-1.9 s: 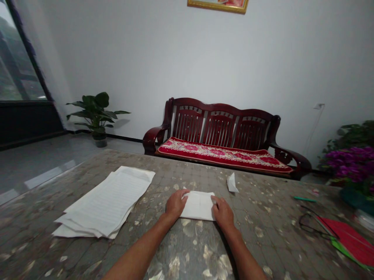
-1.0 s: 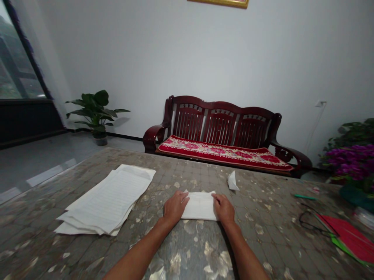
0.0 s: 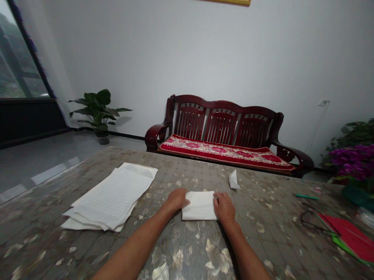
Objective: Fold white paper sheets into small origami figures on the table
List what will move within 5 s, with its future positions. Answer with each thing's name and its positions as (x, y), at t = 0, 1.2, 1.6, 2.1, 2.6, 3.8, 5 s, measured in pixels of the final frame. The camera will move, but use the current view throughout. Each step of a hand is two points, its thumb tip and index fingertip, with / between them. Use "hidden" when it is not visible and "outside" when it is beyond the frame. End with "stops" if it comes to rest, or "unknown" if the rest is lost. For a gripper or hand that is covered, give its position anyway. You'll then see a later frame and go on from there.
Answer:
white paper sheet being folded: (199, 205) (202, 198) (203, 201) (203, 201) (203, 201) (203, 199) (202, 192)
left hand: (186, 203)/(186, 198) (189, 202)/(190, 190) (189, 202)/(192, 193) (189, 199)/(191, 193) (190, 199)/(190, 194) (207, 209)/(205, 195) (193, 194)/(192, 184)
right hand: (216, 199)/(215, 196) (219, 202)/(222, 187) (219, 194)/(219, 194) (220, 194)/(221, 196) (220, 193)/(222, 195) (219, 190)/(221, 192) (216, 200)/(218, 190)

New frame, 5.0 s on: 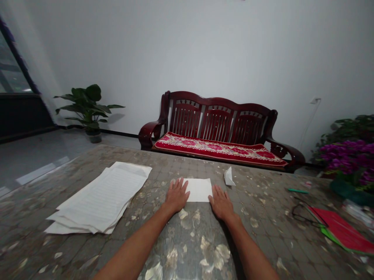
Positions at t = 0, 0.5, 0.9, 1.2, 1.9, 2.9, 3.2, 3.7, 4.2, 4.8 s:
white paper sheet being folded: (197, 190) (201, 193) (196, 193) (197, 193) (197, 193) (196, 191) (194, 179) (190, 190) (194, 190) (195, 192)
left hand: (188, 192)/(187, 182) (188, 196)/(189, 185) (186, 191)/(185, 181) (185, 190)/(184, 180) (197, 201)/(197, 189) (189, 187)/(188, 179) (183, 180)/(186, 176) (200, 207)/(202, 204) (185, 207)/(189, 188) (189, 205)/(193, 201)
right hand: (211, 196)/(214, 187) (190, 194)/(192, 185) (208, 191)/(210, 183) (212, 194)/(214, 185) (206, 200)/(205, 189) (212, 198)/(213, 188) (213, 196)/(217, 183) (207, 205)/(200, 196) (211, 202)/(203, 197) (209, 210)/(200, 201)

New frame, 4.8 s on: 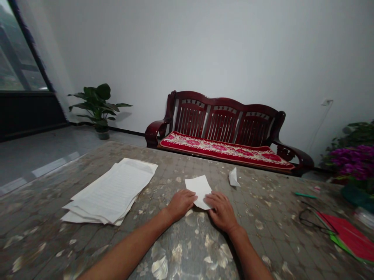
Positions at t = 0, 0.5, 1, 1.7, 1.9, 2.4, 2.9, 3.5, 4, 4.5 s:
left hand: (193, 204)/(198, 200) (190, 198)/(191, 200) (188, 198)/(190, 201) (190, 196)/(189, 198) (190, 196)/(188, 197) (190, 195)/(188, 197) (196, 200)/(198, 200) (200, 212)/(201, 203) (198, 213)/(201, 203) (202, 214)/(201, 202)
right hand: (213, 209)/(204, 200) (205, 205)/(205, 207) (206, 196)/(208, 200) (208, 198)/(208, 200) (208, 198)/(208, 200) (209, 198)/(208, 199) (208, 197)/(207, 193) (210, 201)/(207, 190) (203, 206)/(204, 195) (211, 196)/(208, 189)

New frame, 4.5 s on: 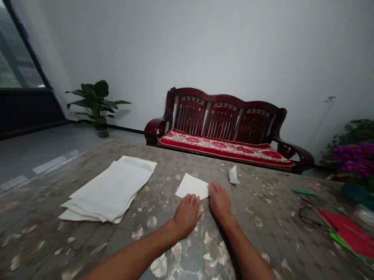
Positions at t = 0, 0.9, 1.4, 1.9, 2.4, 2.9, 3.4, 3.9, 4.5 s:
left hand: (202, 211)/(200, 199) (183, 200)/(190, 198) (191, 199)/(192, 199) (180, 204)/(190, 195) (187, 201)/(190, 201) (192, 193)/(187, 199) (193, 193)/(191, 194) (193, 191)/(191, 192) (192, 190)/(190, 191)
right hand: (211, 193)/(207, 186) (208, 203)/(201, 197) (207, 203)/(201, 196) (206, 204)/(201, 197) (206, 204)/(201, 197) (205, 207)/(202, 206) (204, 203)/(201, 204) (202, 205)/(202, 208) (202, 206)/(197, 202)

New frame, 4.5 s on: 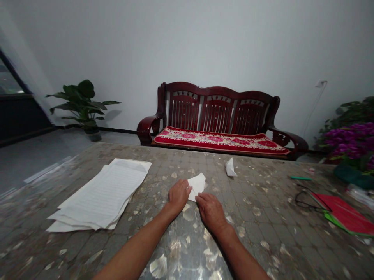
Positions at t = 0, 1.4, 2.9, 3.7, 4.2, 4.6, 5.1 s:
left hand: (190, 187)/(187, 188) (197, 210)/(200, 192) (199, 197)/(193, 182) (192, 192)/(190, 174) (187, 191)/(185, 173) stops
right hand: (200, 203)/(194, 199) (206, 197)/(198, 194) (204, 182)/(205, 173) (211, 178)/(211, 173) (204, 184)/(203, 173) (205, 184)/(201, 175) (207, 180)/(204, 177)

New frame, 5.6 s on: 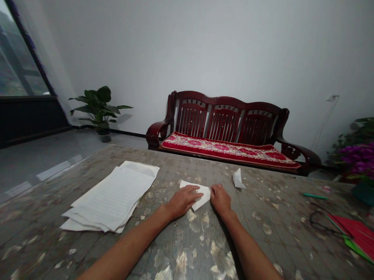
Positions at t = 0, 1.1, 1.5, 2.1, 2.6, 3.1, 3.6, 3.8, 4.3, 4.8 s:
left hand: (194, 202)/(202, 196) (194, 199)/(198, 194) (192, 194)/(195, 183) (188, 188)/(188, 190) (187, 191)/(187, 192) (188, 198)/(188, 196) (198, 207)/(196, 203) (201, 210)/(202, 198) (199, 213)/(202, 197) (189, 200)/(189, 197)
right hand: (213, 191)/(211, 191) (207, 197)/(207, 194) (209, 197)/(207, 196) (208, 197)/(206, 198) (209, 200)/(206, 199) (212, 202)/(208, 198) (217, 203)/(212, 199) (217, 202)/(212, 200) (196, 205)/(196, 193) (213, 202)/(210, 196)

